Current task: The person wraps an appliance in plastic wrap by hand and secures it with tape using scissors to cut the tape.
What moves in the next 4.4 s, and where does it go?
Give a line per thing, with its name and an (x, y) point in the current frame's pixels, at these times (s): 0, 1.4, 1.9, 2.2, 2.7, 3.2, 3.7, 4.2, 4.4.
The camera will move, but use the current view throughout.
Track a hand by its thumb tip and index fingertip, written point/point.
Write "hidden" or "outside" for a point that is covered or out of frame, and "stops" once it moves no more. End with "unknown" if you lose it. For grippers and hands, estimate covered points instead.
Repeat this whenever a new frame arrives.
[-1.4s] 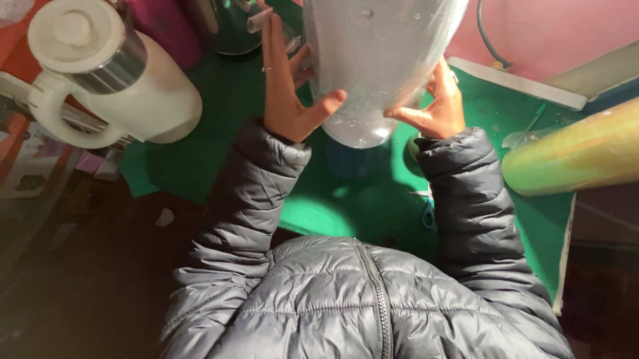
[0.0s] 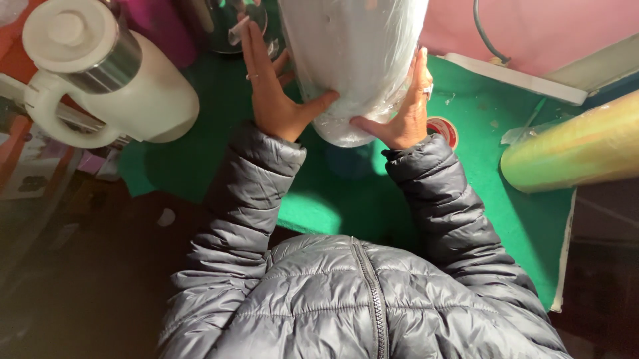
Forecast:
white fan heater in plastic wrap: (353, 55) (363, 86) stops
strip of clear tape: (240, 30) (231, 125) (324, 180) (333, 185) (337, 186) (348, 195) (344, 196) stops
left hand: (335, 96)/(251, 29) (310, 165)/(249, 117) (338, 226)/(345, 201) (343, 234)/(352, 210) (342, 233)/(346, 208) (331, 216)/(317, 171) (339, 198)/(338, 189) (340, 198)/(338, 182) (334, 190)/(336, 177)
right hand: (355, 123)/(426, 53) (371, 178)/(426, 139) (371, 188)/(329, 182) (359, 189)/(337, 195) (353, 192)/(351, 196) (351, 204)/(357, 197) (349, 199)/(358, 193) stops

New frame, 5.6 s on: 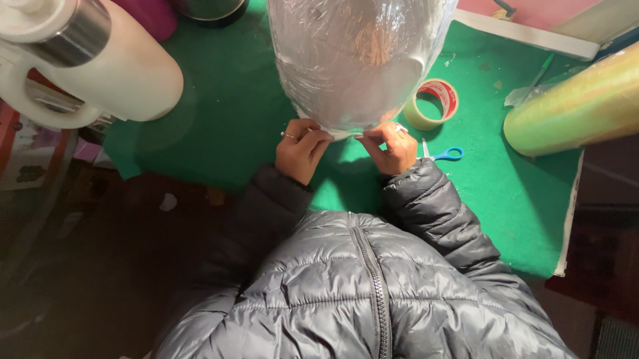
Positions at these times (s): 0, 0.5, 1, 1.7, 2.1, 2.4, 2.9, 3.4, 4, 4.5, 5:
white fan heater in plastic wrap: (355, 50) (355, 50) (355, 50) (355, 50) (355, 50) (355, 50) (355, 50) (355, 50) (355, 50) (355, 50) (369, 35)
left hand: (328, 139)/(325, 138) (331, 134)/(319, 136) (328, 130)/(315, 129) (310, 124)/(296, 119) (325, 139)/(273, 98) (342, 127)/(273, 78) (341, 127)/(277, 76) (291, 105)/(207, 53) (277, 90)/(293, 63) (250, 82)/(281, 61) outside
right hand: (359, 138)/(370, 138) (363, 134)/(376, 132) (366, 129)/(375, 119) (377, 125)/(383, 111) (366, 130)/(403, 101) (351, 124)/(431, 78) (345, 123)/(397, 64) (378, 123)/(450, 64) (357, 165)/(425, 81) (363, 160)/(435, 77) (344, 168)/(427, 99)

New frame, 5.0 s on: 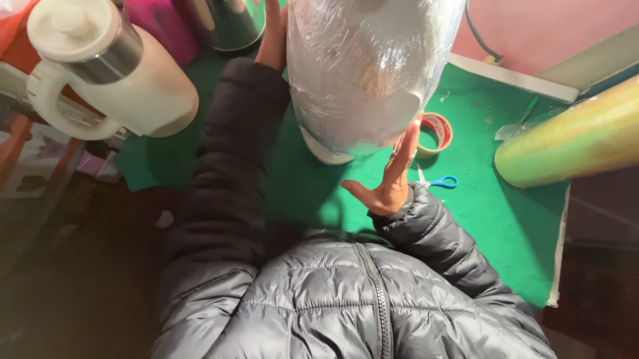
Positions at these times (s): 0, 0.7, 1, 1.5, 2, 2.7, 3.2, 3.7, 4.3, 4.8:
white fan heater in plastic wrap: (367, 68) (369, 63) (381, 57) (361, 57) (359, 45) stops
left hand: (262, 11)/outside (261, 6)/outside (266, 79)/(273, 37) (290, 169)/(272, 108) (338, 44)/outside (369, 133)/(357, 92) (363, 150)/(339, 85) outside outside outside
right hand: (342, 185)/(417, 124) (369, 150)/(420, 125) (430, 124)/(470, 89) (460, 65)/(430, 48) (482, 24)/outside (452, 1)/outside outside outside (406, 100)/(450, 43) (352, 183)/(407, 134)

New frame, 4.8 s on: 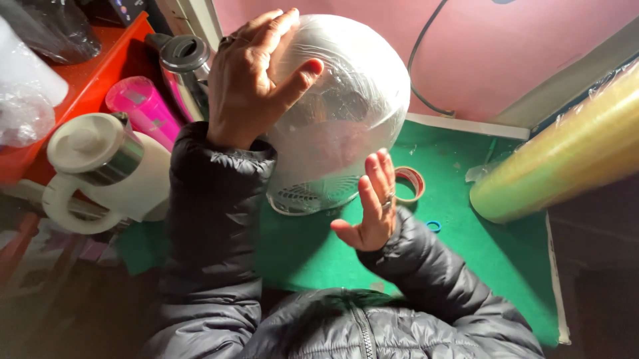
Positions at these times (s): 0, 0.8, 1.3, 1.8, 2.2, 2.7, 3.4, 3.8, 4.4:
left hand: (319, 66)/(289, 13) (286, 89)/(249, 39) (240, 120)/(218, 91) (322, 171)/(268, 150) (317, 210)/(275, 166) (344, 88)/(303, 23) (363, 113)/(313, 36) (364, 109)/(311, 33) (358, 101)/(310, 32)
right hand: (333, 224)/(365, 177) (316, 59)/(327, 17) (330, 51)/(328, 22) (329, 59)/(332, 22) (352, 92)/(369, 38) (348, 189)/(371, 148) (366, 97)/(398, 35) (362, 150)/(399, 107) (401, 87)/(438, 19)

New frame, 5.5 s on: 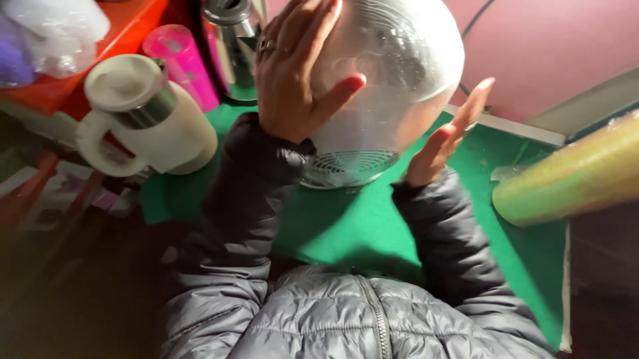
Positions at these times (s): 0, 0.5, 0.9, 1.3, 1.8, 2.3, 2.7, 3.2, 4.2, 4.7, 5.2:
white fan heater in plastic wrap: (364, 88) (364, 88) (364, 88) (343, 109) (339, 108) (338, 108) (340, 105) (348, 108) stops
left hand: (361, 71)/outside (365, 27)/outside (317, 55)/(298, 18) (273, 103)/(251, 58) (323, 153)/(273, 115) (342, 177)/(310, 147) (343, 190)/(313, 148) (262, 59)/(263, 67) (248, 122)/(267, 100) (267, 138)/(288, 119) (246, 145)/(250, 121)
right hand: (441, 129)/(476, 86) (385, 26)/outside (425, 39)/(426, 20) (445, 72)/(448, 31) (452, 62)/(448, 41) (456, 61)/(446, 53) (454, 58)/(446, 54) (458, 63)/(452, 50) (440, 107)/(433, 75) (427, 122)/(408, 95) (423, 144)/(419, 119)

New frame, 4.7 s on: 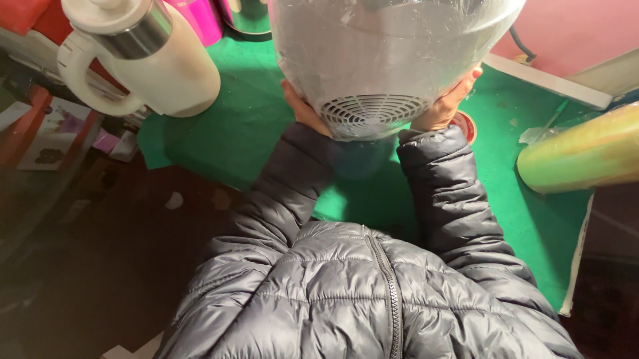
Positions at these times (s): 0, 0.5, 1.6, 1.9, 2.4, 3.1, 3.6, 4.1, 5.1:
white fan heater in plastic wrap: (384, 55) (381, 54) (358, 55) (353, 60) (340, 92) stops
left hand: (284, 83)/(309, 61) (261, 90)/(265, 61) (318, 86)/(293, 53) (313, 102)/(297, 78) (338, 130)/(322, 131) (323, 128)/(318, 129) (333, 125)/(317, 127) (326, 134)/(317, 137) (322, 154)/(317, 153)
right hand: (476, 73)/(457, 38) (468, 99)/(464, 69) (442, 10)/(417, 2) (430, 35)/(422, 23) (346, 130)/(360, 126) (351, 133)/(357, 134) (357, 131)/(363, 126) (360, 132)/(358, 130) (330, 161)/(327, 133)

